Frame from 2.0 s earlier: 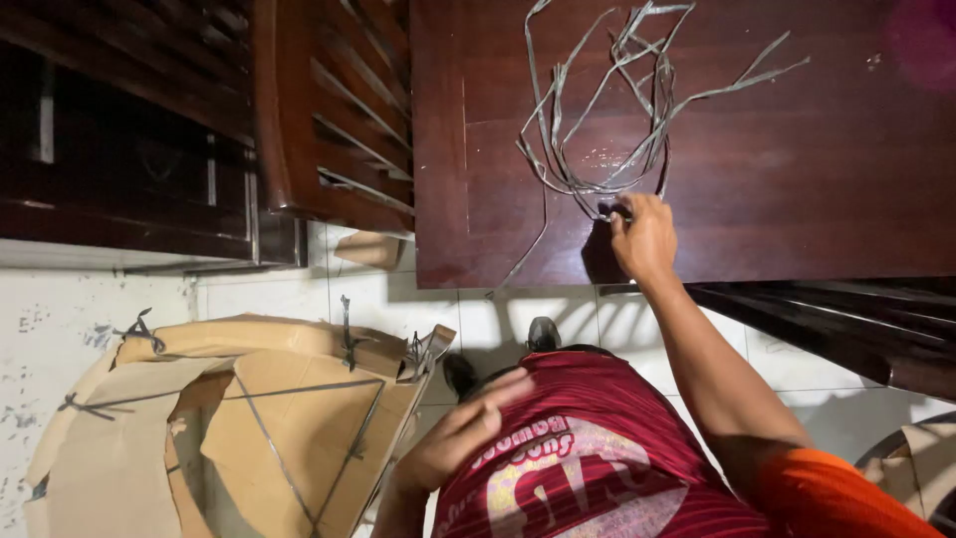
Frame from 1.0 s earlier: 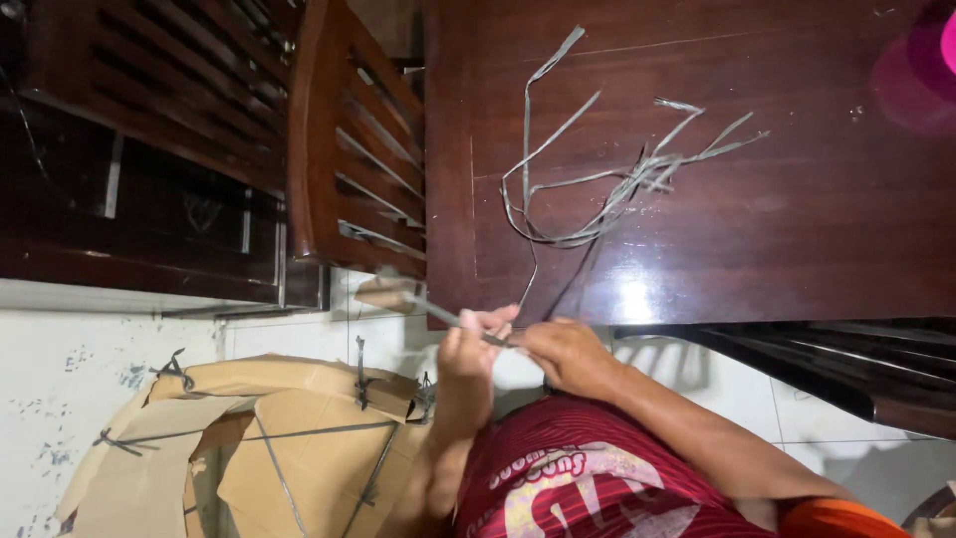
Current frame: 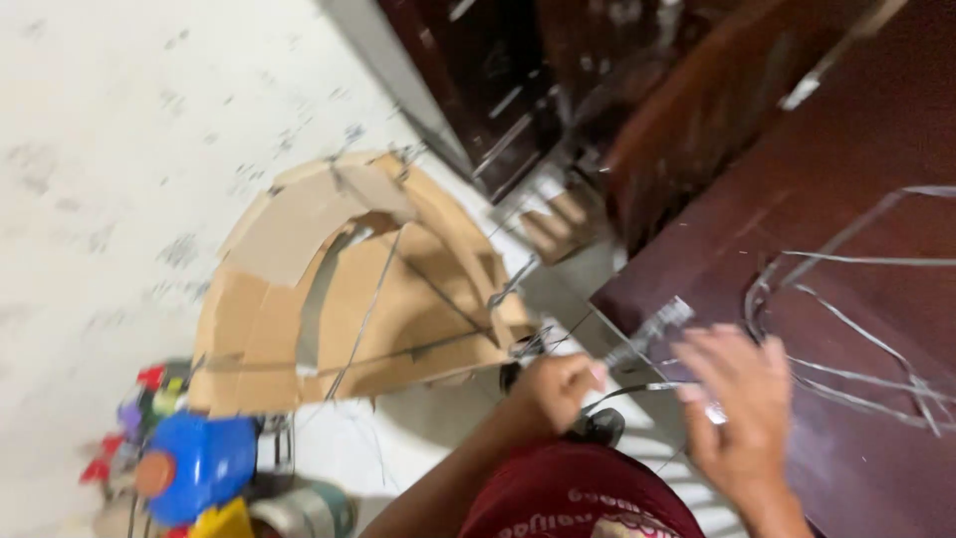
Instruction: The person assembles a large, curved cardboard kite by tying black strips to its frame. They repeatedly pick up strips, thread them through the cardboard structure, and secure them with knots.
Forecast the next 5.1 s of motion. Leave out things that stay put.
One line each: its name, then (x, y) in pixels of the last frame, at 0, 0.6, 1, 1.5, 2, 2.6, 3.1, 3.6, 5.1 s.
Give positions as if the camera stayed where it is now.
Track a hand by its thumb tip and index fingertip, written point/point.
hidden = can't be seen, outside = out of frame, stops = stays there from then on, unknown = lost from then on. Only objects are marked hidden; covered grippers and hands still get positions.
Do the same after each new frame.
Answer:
black plastic tying strip: (635, 389) (564, 392) (439, 433) (311, 461) (239, 403) (204, 377) (241, 362) (274, 368) (343, 394)
left hand: (599, 372)/(598, 397) (502, 410)/(502, 427) (398, 505)/(408, 505) (268, 528)/(278, 532) (235, 401)/(244, 411) (210, 376)/(226, 388) (231, 385)/(248, 394) (247, 393)/(262, 402) (298, 412)/(307, 412)
right hand: (689, 388)/(678, 353) (569, 390)/(567, 395) (457, 416)/(466, 431) (341, 413)/(356, 452) (245, 406)/(241, 396) (175, 361)/(192, 374) (232, 337)/(245, 366) (278, 344)/(284, 378) (369, 377)/(367, 384)

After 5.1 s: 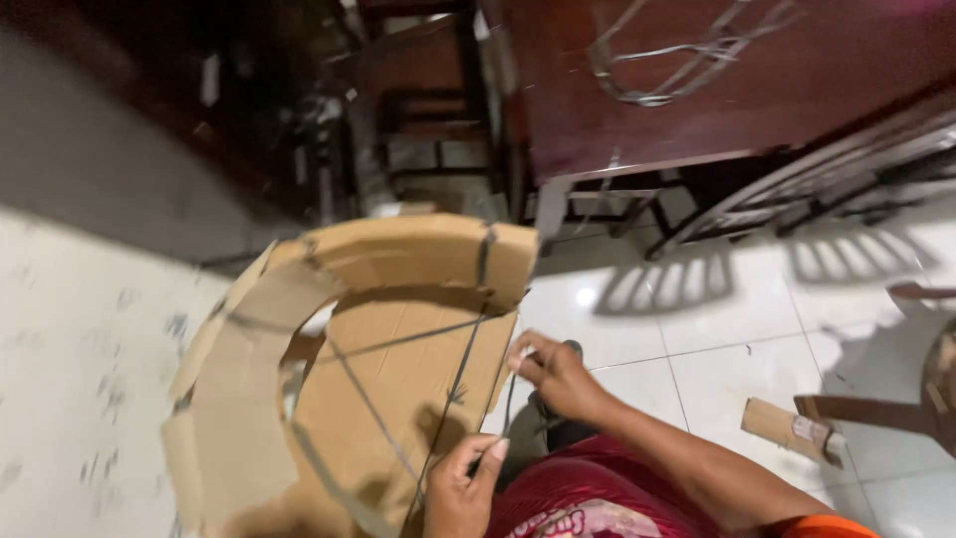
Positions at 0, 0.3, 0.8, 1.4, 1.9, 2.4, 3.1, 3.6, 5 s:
black plastic tying strip: (509, 392) (529, 348) (544, 326) (433, 464) outside outside outside outside outside
left hand: (501, 446)/(502, 444) (493, 319)/(497, 321) (521, 308)/(520, 333) (422, 471)/(428, 476) outside outside outside outside outside
right hand: (508, 359)/(514, 365) (569, 360)/(564, 394) (559, 337)/(570, 347) (437, 456)/(451, 460) outside outside outside outside outside

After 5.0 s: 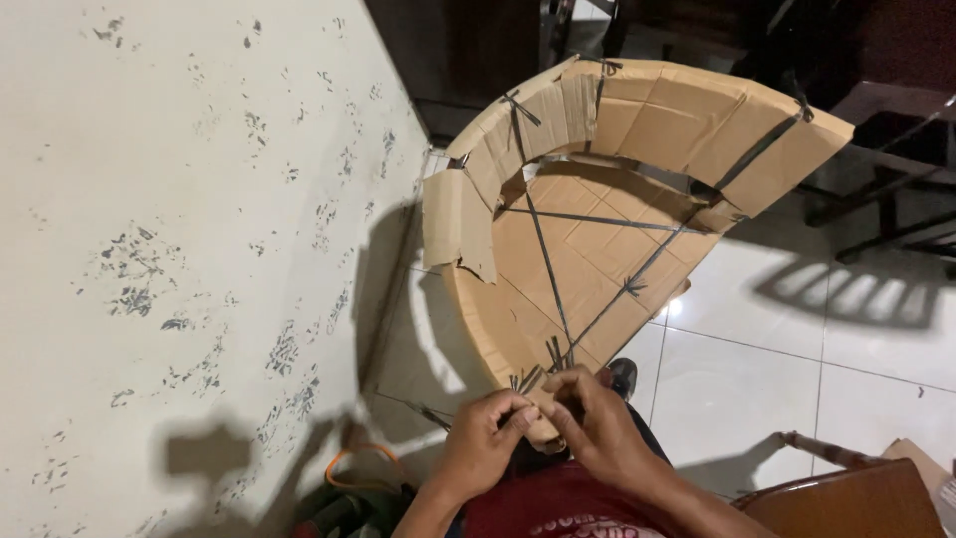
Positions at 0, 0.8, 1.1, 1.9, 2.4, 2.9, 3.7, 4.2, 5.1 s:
black plastic tying strip: (544, 407) (548, 418) (576, 411) (546, 418) (570, 378) (621, 328) (563, 348) (566, 363) (628, 281)
left hand: (537, 406)/(543, 419) (535, 394)/(530, 406) (563, 422)/(555, 440) (522, 387)/(521, 397) (542, 372)/(545, 379) (585, 368)/(588, 374) (496, 380)/(489, 386) (494, 347)/(490, 358) (469, 238)/(444, 207)
right hand: (547, 406)/(546, 391) (558, 418)/(560, 445) (592, 381)/(585, 417) (561, 421)/(565, 444) (582, 367)/(585, 404) (646, 300)/(633, 330) (595, 336)/(595, 359) (613, 351)/(600, 379) (634, 283)/(632, 292)

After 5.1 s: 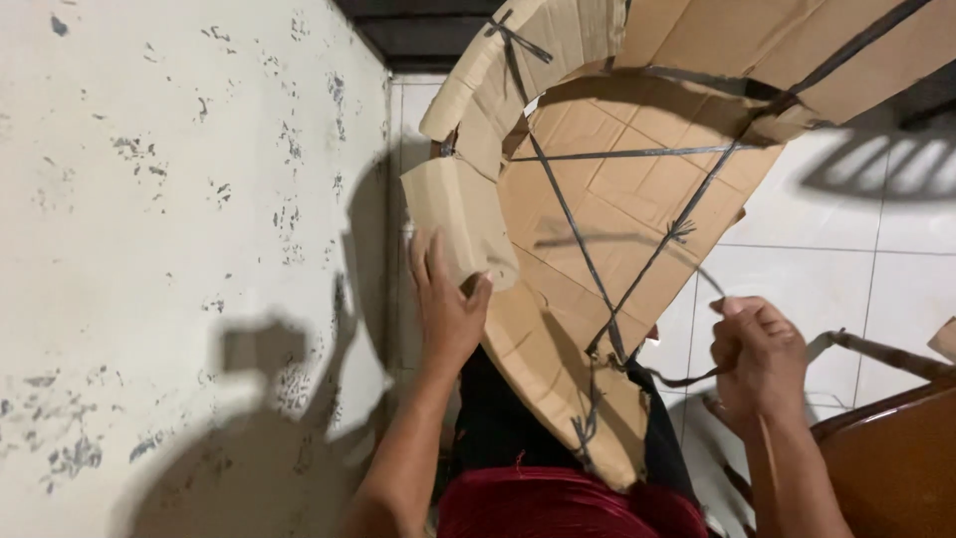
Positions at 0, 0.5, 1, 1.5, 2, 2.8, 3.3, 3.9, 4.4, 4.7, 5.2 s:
black plastic tying strip: (717, 296) (529, 243) (528, 252) (500, 212) (427, 239) (426, 203) (452, 206) (452, 207) (446, 199) (441, 198) (444, 212)
left hand: (486, 272)/(441, 230) (419, 196)/(420, 196) (447, 215)/(461, 219) (382, 244)/(396, 247) (403, 225)/(426, 228) (437, 217)/(454, 221) (452, 216)/(459, 215) (425, 183)/(447, 206) (445, 197)/(442, 223) (445, 188)/(430, 220) (448, 178)/(438, 202)
right hand: (728, 301)/(723, 310) (528, 234)/(534, 239) (524, 247)/(532, 259) (514, 212)/(502, 233) (445, 261)/(472, 238) (422, 200)/(421, 190) (443, 189)/(457, 202) (481, 196)/(481, 214) (462, 231)/(453, 190) (446, 222)/(451, 171) (444, 222)/(448, 218)

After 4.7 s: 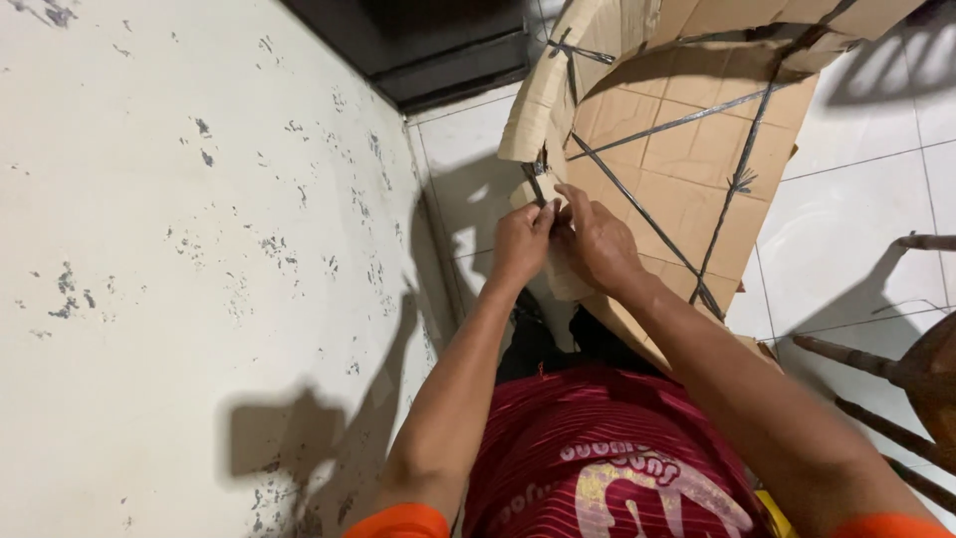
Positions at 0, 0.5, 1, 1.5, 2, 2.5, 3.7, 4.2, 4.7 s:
black plastic tying strip: (550, 212) (550, 224) (544, 229) (544, 215) (550, 227) (553, 227) (572, 209) (563, 211) (555, 215)
left hand: (550, 203)/(541, 235) (544, 193)/(536, 218) (526, 240)/(532, 220) (548, 235)/(545, 237) (542, 239)/(540, 239) (523, 245)/(530, 258) (566, 223)/(572, 214) (565, 221)/(562, 218) (554, 214)/(551, 224)
right hand: (560, 232)/(558, 186) (557, 233)/(558, 228) (559, 236)/(562, 238) (563, 230)/(568, 224) (568, 222)/(570, 223) (574, 218)/(576, 233) (579, 215)/(583, 228) (624, 168)/(615, 153) (574, 221)/(566, 219)

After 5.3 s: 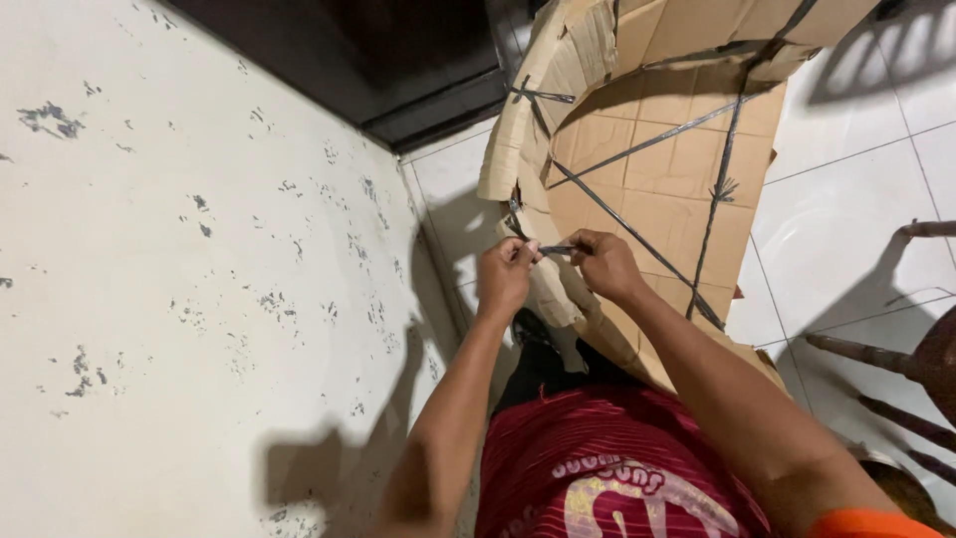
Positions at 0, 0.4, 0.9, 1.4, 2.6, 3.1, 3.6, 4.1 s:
black plastic tying strip: (550, 250) (538, 244) (537, 245) (529, 246) (529, 249) (532, 257) (535, 251) (541, 254)
left hand: (533, 246)/(537, 253) (531, 241)/(536, 251) (534, 260)/(518, 229) (529, 263)/(523, 237) (527, 266)/(524, 244) (538, 272)/(527, 260) (529, 275)/(525, 281) (524, 286)/(516, 290)
right hand: (572, 258)/(562, 251) (541, 254)/(532, 231) (541, 248)/(542, 245) (539, 257)/(536, 248) (540, 260)/(544, 260) (531, 257)/(536, 260) (546, 245)/(547, 243) (566, 249)/(569, 228)

